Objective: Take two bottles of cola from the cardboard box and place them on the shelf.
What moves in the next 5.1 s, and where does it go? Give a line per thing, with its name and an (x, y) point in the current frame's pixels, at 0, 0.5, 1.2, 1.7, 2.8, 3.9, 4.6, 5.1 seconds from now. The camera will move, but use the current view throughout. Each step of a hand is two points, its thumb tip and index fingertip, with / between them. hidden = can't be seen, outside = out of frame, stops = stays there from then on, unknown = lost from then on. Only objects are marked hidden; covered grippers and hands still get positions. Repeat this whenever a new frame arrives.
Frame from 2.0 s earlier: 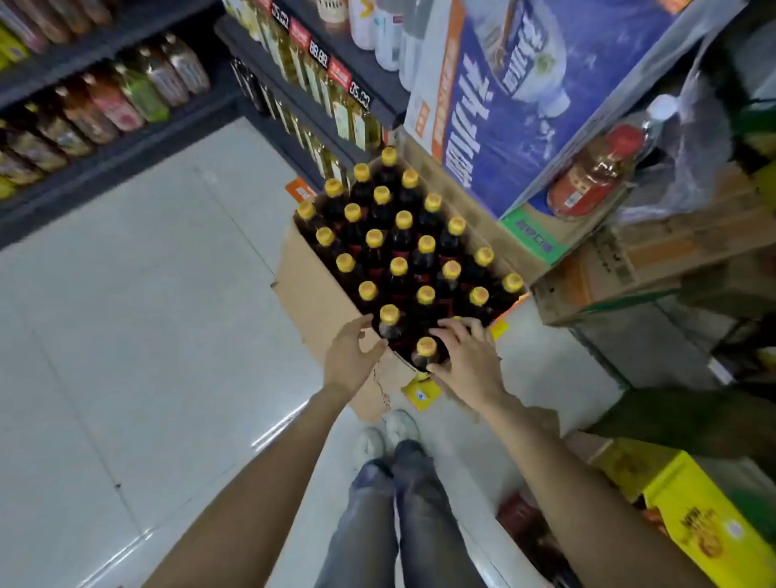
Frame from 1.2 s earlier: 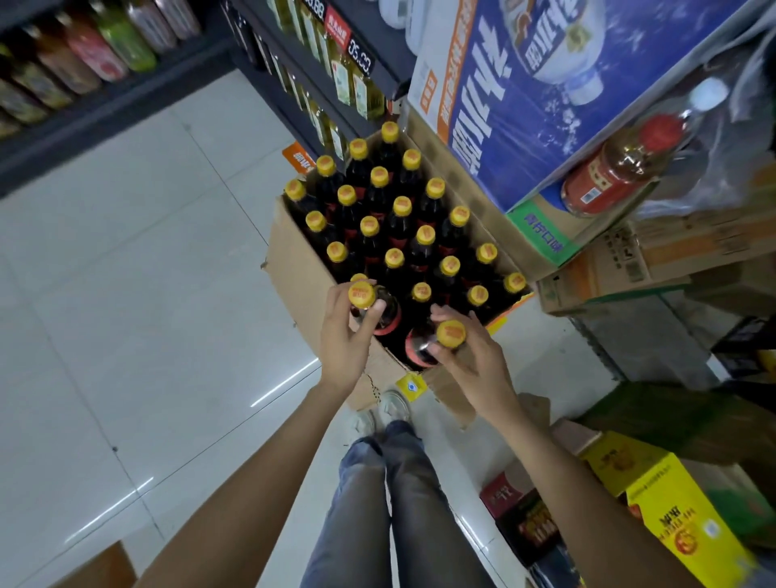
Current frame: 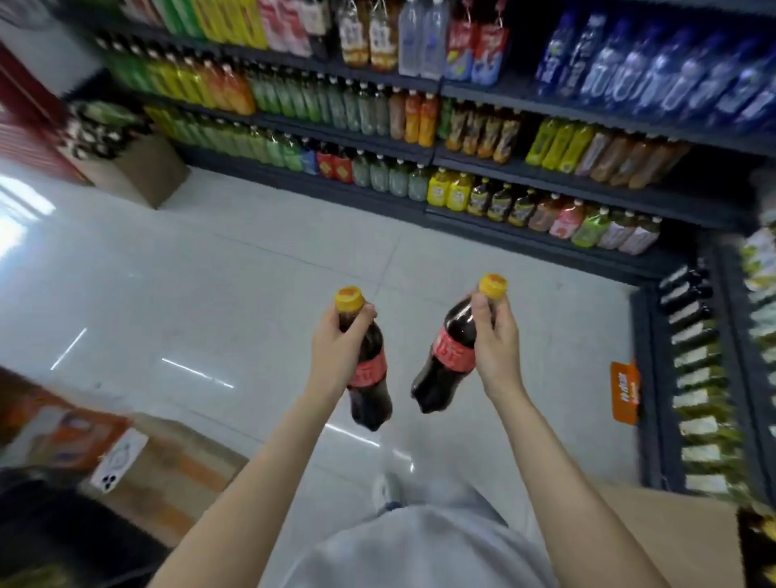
yellow-capped cola bottle: (364, 361) (232, 86) outside outside outside outside stops
yellow-capped cola bottle: (456, 347) (310, 90) outside outside outside outside stops
left hand: (374, 307)/(371, 313) (231, 44)/(235, 58) outside outside outside outside (427, 149)/(433, 155) (537, 268)/(540, 275)
right hand: (474, 294)/(466, 296) (309, 54)/(309, 58) outside outside outside outside (422, 169)/(444, 183) (533, 339)/(540, 350)

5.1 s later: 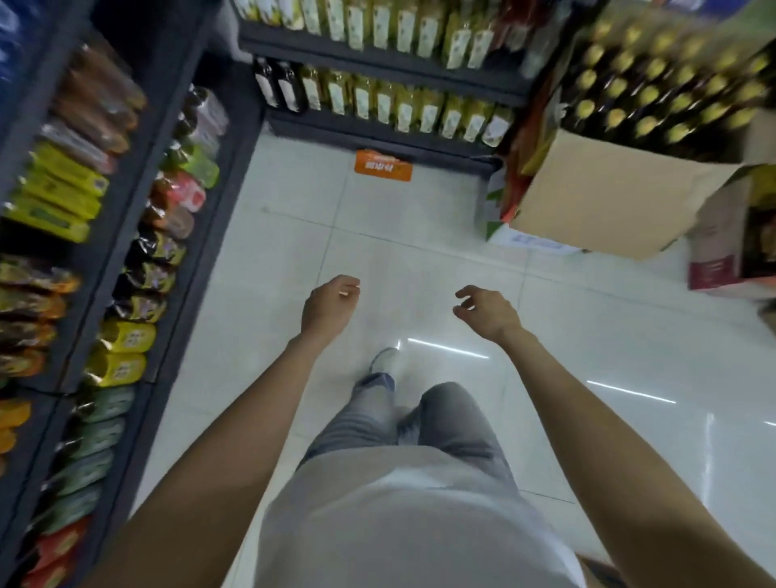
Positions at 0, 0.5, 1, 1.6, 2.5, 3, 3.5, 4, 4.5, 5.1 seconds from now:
yellow-capped cola bottle: (609, 126) (609, 126) (609, 126) (597, 134) (635, 131) outside hidden hidden hidden hidden
yellow-capped cola bottle: (669, 139) (669, 139) (669, 139) (703, 110) (718, 72) (374, 465) outside hidden hidden hidden
left hand: (355, 290)/(360, 285) (541, 184)/(544, 181) (621, 130)/(607, 120) (615, 130)/(589, 120) (581, 97)/(596, 113) outside unknown
right hand: (456, 304)/(457, 292) (650, 169)/(639, 160) (652, 144)/(652, 118) (697, 109)/(690, 101) (689, 43)/(646, 57) (329, 441)/(315, 445) unknown

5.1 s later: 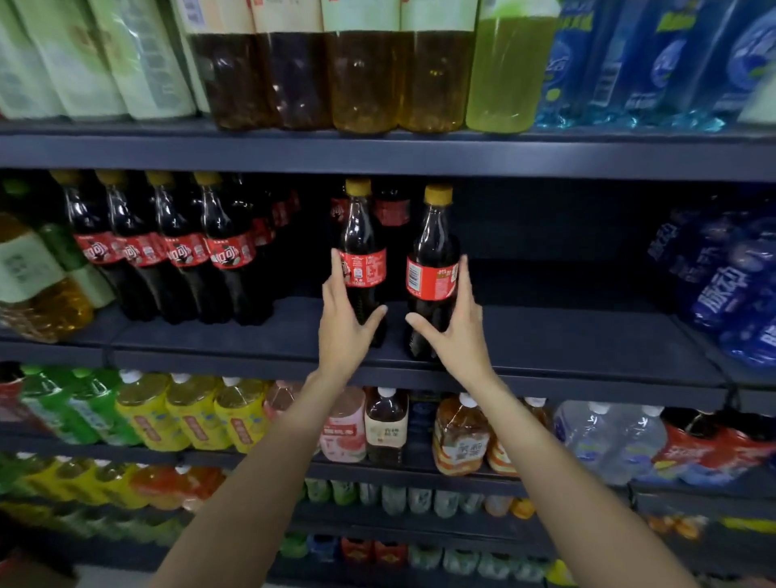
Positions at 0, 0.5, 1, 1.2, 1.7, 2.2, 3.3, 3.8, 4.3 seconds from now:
yellow-capped cola bottle: (361, 264) (442, 226) (446, 211) (446, 214) (458, 218) stops
yellow-capped cola bottle: (432, 274) (493, 222) (495, 211) (495, 214) (505, 217) stops
left hand: (387, 302)/(332, 249) (458, 261)/(418, 215) (456, 245)/(427, 205) (458, 261)/(426, 221) (510, 315)/(513, 287) outside unknown
right hand: (405, 314)/(460, 254) (471, 250)/(510, 219) (478, 241)/(509, 210) (481, 252)/(513, 217) (573, 328)/(575, 311) outside unknown

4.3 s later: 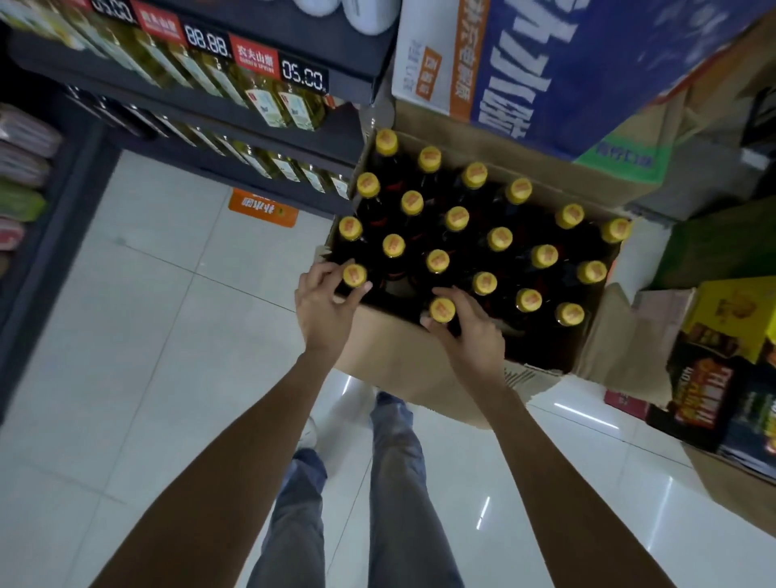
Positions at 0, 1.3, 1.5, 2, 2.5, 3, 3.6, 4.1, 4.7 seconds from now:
yellow-capped cola bottle: (355, 279) outside hidden hidden hidden hidden hidden hidden hidden
yellow-capped cola bottle: (440, 314) outside hidden hidden hidden hidden hidden hidden hidden
right hand: (425, 315)/(437, 289) outside unknown

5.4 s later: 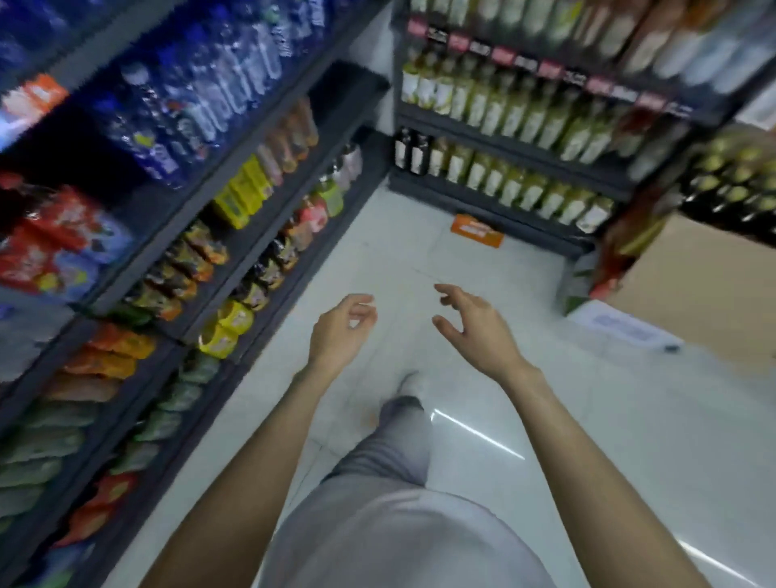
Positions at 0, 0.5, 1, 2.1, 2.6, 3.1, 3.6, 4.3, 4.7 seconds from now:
yellow-capped cola bottle: hidden (690, 189) (690, 189) (740, 157) (755, 121) (467, 307) outside outside outside
yellow-capped cola bottle: hidden (715, 199) (715, 199) outside outside (531, 208) outside outside outside
left hand: (374, 316)/(376, 304) (539, 267)/(538, 267) (706, 190)/(700, 190) (756, 140)/(749, 138) (751, 74)/(757, 83) (455, 232)/(460, 256) outside outside outside
right hand: (436, 315)/(438, 284) (657, 304)/(654, 296) outside outside/(772, 147) outside (504, 169)/(508, 165) outside outside outside

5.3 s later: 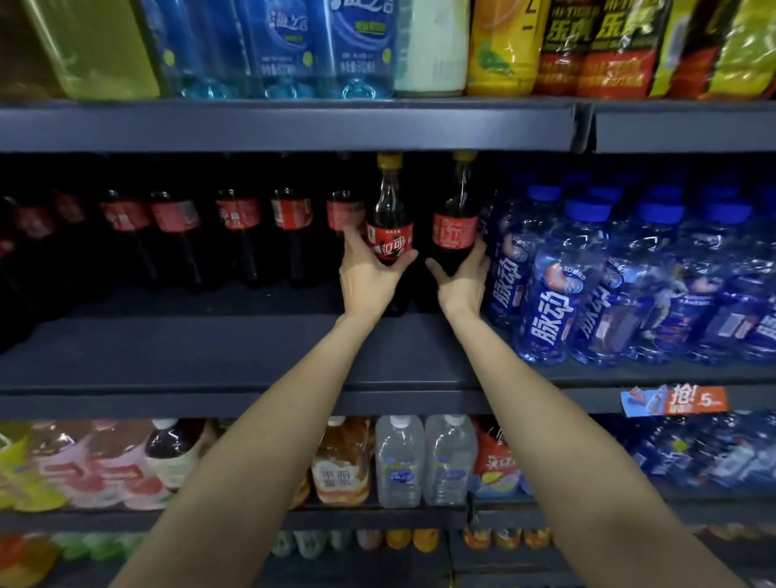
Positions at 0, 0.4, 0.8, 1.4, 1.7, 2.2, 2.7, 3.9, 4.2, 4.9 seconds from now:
yellow-capped cola bottle: (455, 230) (442, 220) (444, 221) (448, 229) (448, 229) hidden hidden hidden hidden hidden
left hand: (415, 251)/(359, 217) (411, 237)/(357, 205) (408, 261)/(366, 209) (433, 287)/(435, 269) (643, 458)/(657, 440) outside unknown
right hand: (429, 259)/(476, 236) (428, 256)/(465, 233) (439, 256)/(464, 229) (474, 295)/(470, 276) (769, 540)/(745, 504) unknown

